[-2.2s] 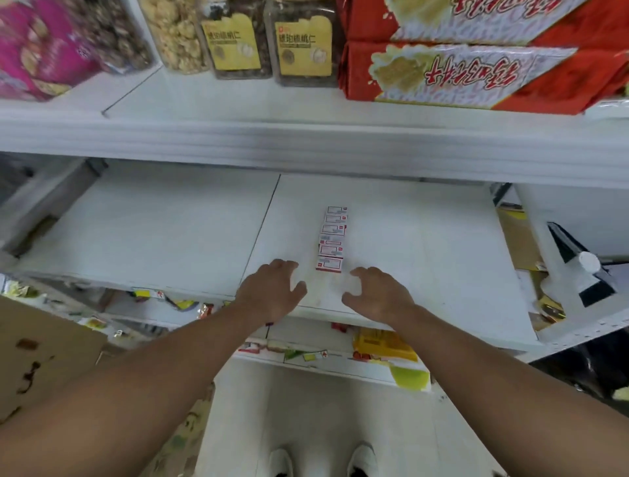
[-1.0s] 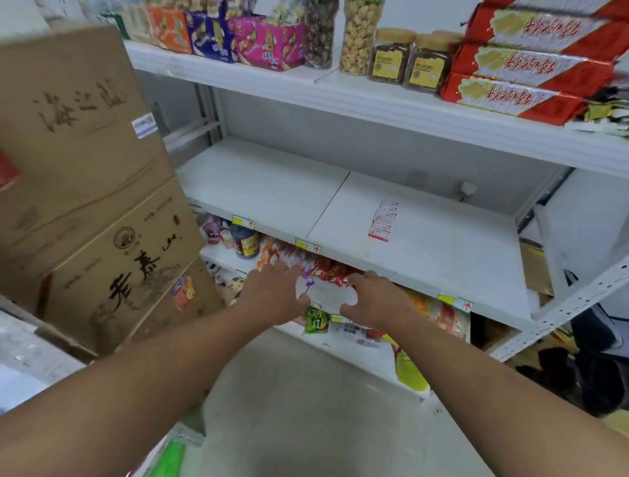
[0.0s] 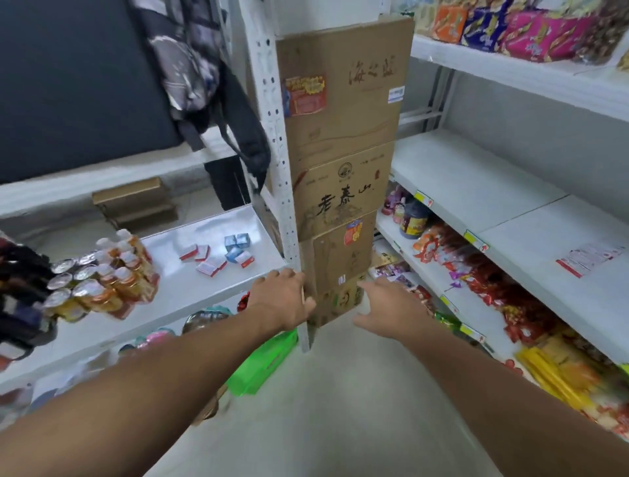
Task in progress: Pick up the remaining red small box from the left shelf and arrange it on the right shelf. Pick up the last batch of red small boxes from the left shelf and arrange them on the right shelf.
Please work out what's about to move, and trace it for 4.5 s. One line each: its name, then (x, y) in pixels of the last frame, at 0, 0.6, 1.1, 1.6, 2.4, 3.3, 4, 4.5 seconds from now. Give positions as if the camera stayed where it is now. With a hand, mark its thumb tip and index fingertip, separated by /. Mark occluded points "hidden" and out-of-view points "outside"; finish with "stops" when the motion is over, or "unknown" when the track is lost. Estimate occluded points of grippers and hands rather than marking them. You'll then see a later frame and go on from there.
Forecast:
small red and white box: (207, 269) (207, 269) (207, 269) (207, 269) (204, 278) (199, 256) (271, 288) (394, 309)
small red and white box: (216, 262) (216, 262) (216, 262) (216, 262) (215, 266) (236, 249) (318, 303) (453, 352)
left hand: (315, 299)/(302, 281) (176, 316)/(169, 302) (181, 296)/(178, 280) (193, 277)/(198, 258) (198, 276)/(197, 268) (195, 257)/(196, 246) (266, 295)/(270, 285) (390, 316)/(396, 305)
right hand: (352, 316)/(357, 287) (211, 325)/(223, 298) (213, 293)/(222, 276) (216, 268)/(217, 255) (220, 268)/(220, 261) (246, 254)/(238, 235) (326, 321)/(324, 309) (467, 381)/(458, 356)

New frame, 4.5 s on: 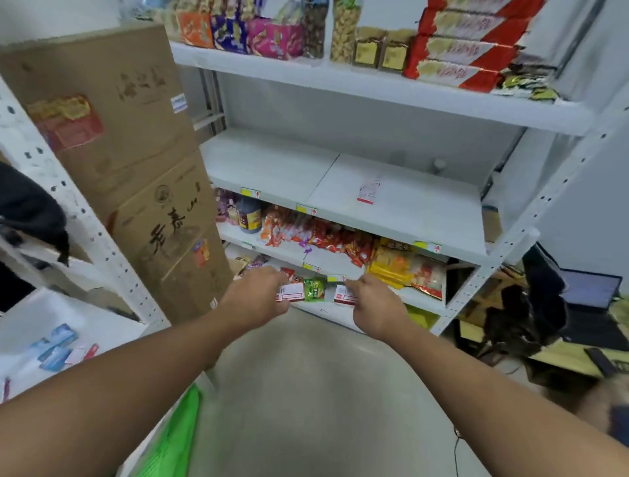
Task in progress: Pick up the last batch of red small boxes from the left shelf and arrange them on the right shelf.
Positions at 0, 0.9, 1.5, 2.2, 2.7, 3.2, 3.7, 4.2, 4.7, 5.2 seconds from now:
small red and white box: (291, 292) (345, 247) (340, 216) (358, 201) (365, 201) (364, 199) (365, 199) (366, 199) (370, 192) (368, 193)
small red and white box: (345, 295) (384, 259) (378, 233) (381, 221) (377, 225) (360, 216) (362, 210) (365, 206) (369, 198) (366, 198)
small red and white box: (369, 191) (369, 191) (369, 191) (369, 191) (369, 191) (369, 191) (369, 191) (370, 187) (373, 179) (374, 179)
small red and white box: (371, 187) (371, 187) (371, 187) (371, 187) (371, 187) (371, 187) (371, 187) (372, 183) (376, 176) (376, 175)
small red and white box: (372, 183) (372, 183) (372, 183) (372, 183) (372, 183) (372, 183) (372, 183) (374, 179) (378, 172) (378, 171)
small red and white box: (374, 179) (374, 179) (374, 179) (374, 179) (374, 179) (374, 179) (374, 179) (376, 175) (379, 168) (379, 168)
left hand: (292, 299)/(290, 288) (343, 251)/(342, 237) (337, 220)/(342, 212) (356, 203)/(357, 198) (359, 208)/(360, 200) (345, 206)/(348, 200) (370, 194)/(372, 186) (361, 189)/(357, 189) (364, 180)/(370, 182) (354, 190)/(353, 187)
right hand: (364, 307)/(349, 295) (402, 266)/(391, 251) (387, 237)/(378, 223) (389, 222)/(381, 209) (385, 224)/(377, 213) (369, 215)/(363, 206) (367, 202)/(365, 201) (372, 193)/(369, 188) (377, 185)/(372, 183) (379, 186)/(377, 189)

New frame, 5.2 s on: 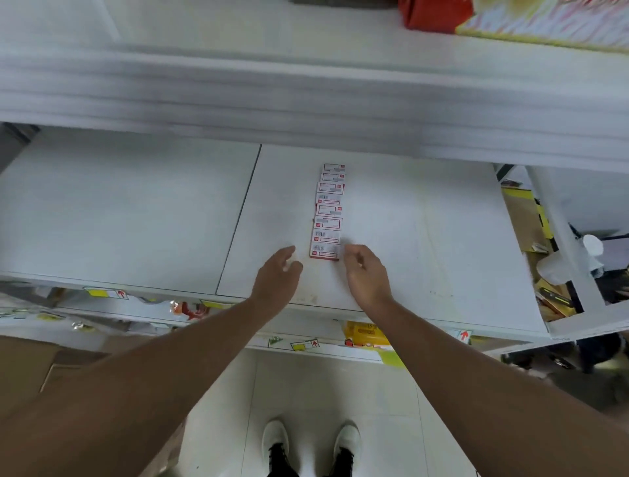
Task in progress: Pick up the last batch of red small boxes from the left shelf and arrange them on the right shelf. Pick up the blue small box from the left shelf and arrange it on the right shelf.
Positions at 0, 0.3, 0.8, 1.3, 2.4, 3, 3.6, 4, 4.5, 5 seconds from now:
left hand: (299, 264)/(296, 248) (282, 290)/(272, 280) (223, 405)/(206, 366) outside unknown
right hand: (347, 250)/(343, 249) (336, 283)/(336, 272) (295, 383)/(304, 342) outside unknown

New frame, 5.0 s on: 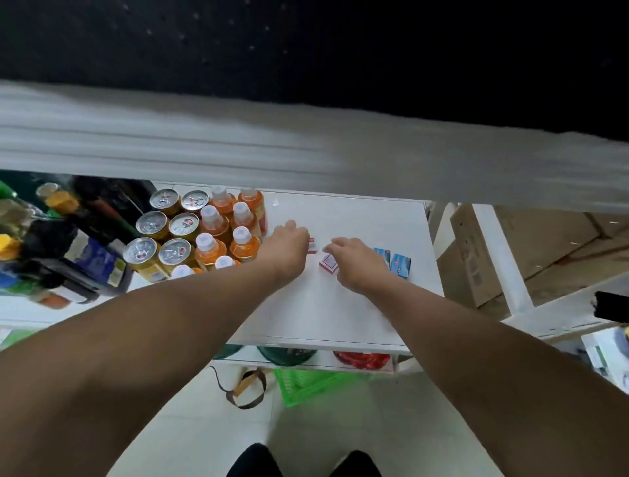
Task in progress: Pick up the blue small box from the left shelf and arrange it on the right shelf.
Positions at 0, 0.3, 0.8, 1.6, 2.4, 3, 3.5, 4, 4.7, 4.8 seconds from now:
small red and white box: (309, 245) (303, 251) (302, 269) (407, 431) outside outside outside outside outside outside
small red and white box: (330, 262) (330, 270) (359, 285) outside outside outside outside outside outside outside
left hand: (292, 247)/(299, 243) (290, 253)/(293, 249) (285, 278)/(291, 268) (393, 442)/(411, 406) outside outside outside outside outside outside
right hand: (348, 267)/(328, 250) (343, 273)/(336, 263) (378, 294)/(369, 277) outside unknown

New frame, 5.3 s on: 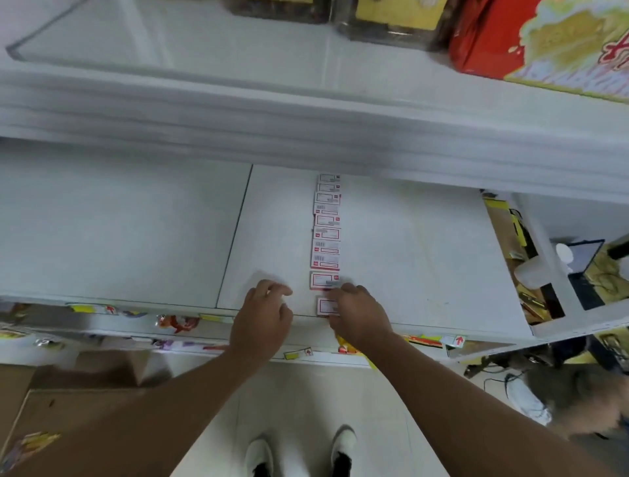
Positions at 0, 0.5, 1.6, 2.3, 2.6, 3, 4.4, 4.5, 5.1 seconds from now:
small red and white box: (326, 247) (326, 247) (327, 230) stops
small red and white box: (325, 261) (325, 261) (327, 243) stops
small red and white box: (324, 280) (324, 280) (327, 256) stops
small red and white box: (328, 306) (325, 300) (327, 271) stops
small red and white box: (327, 234) (327, 234) (327, 218) stops
small red and white box: (327, 221) (327, 221) (329, 205) stops
small red and white box: (326, 209) (326, 209) (328, 195) stops
small red and white box: (327, 198) (327, 198) (328, 184) stops
small red and white box: (329, 187) (329, 187) (330, 175) stops
left hand: (282, 306)/(288, 294) (297, 310)/(301, 294) (318, 245)/(326, 243) (284, 287)/(282, 264) (254, 327)/(255, 300) (186, 443)/(164, 406) unknown
right hand: (333, 315)/(329, 291) (339, 297)/(342, 286) (341, 260)/(336, 246) (344, 299)/(349, 278) (341, 333)/(346, 305) (297, 378)/(299, 347) unknown

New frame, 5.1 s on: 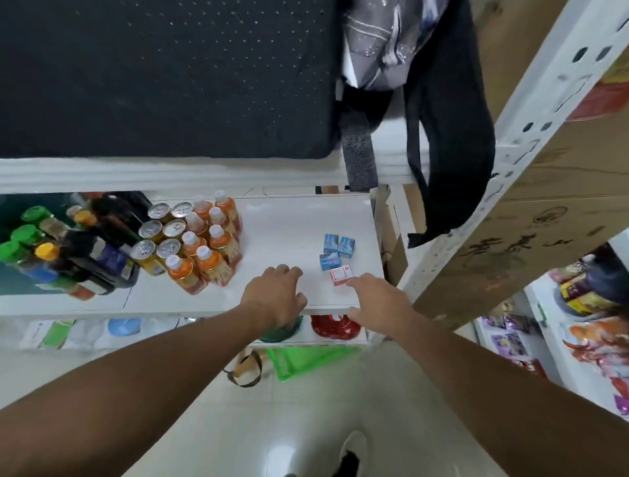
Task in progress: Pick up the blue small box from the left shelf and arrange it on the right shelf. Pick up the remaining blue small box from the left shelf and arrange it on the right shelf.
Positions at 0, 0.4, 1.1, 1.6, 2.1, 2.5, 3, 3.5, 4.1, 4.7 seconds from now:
small red and white box: (341, 274) (339, 274) (349, 282) (368, 293) (437, 378) outside outside outside outside outside
small blue box: (330, 261) (330, 261) (317, 262) (310, 273) (365, 323) (476, 419) outside outside outside outside
left hand: (301, 291)/(298, 272) (314, 272)/(311, 254) (312, 270)/(314, 258) (308, 280)/(311, 261) (359, 327)/(368, 317) (465, 427)/(483, 411) outside outside outside outside
right hand: (349, 308)/(347, 283) (346, 293)/(344, 264) (347, 289)/(348, 276) (370, 300)/(368, 285) (427, 389)/(437, 376) outside outside outside outside outside

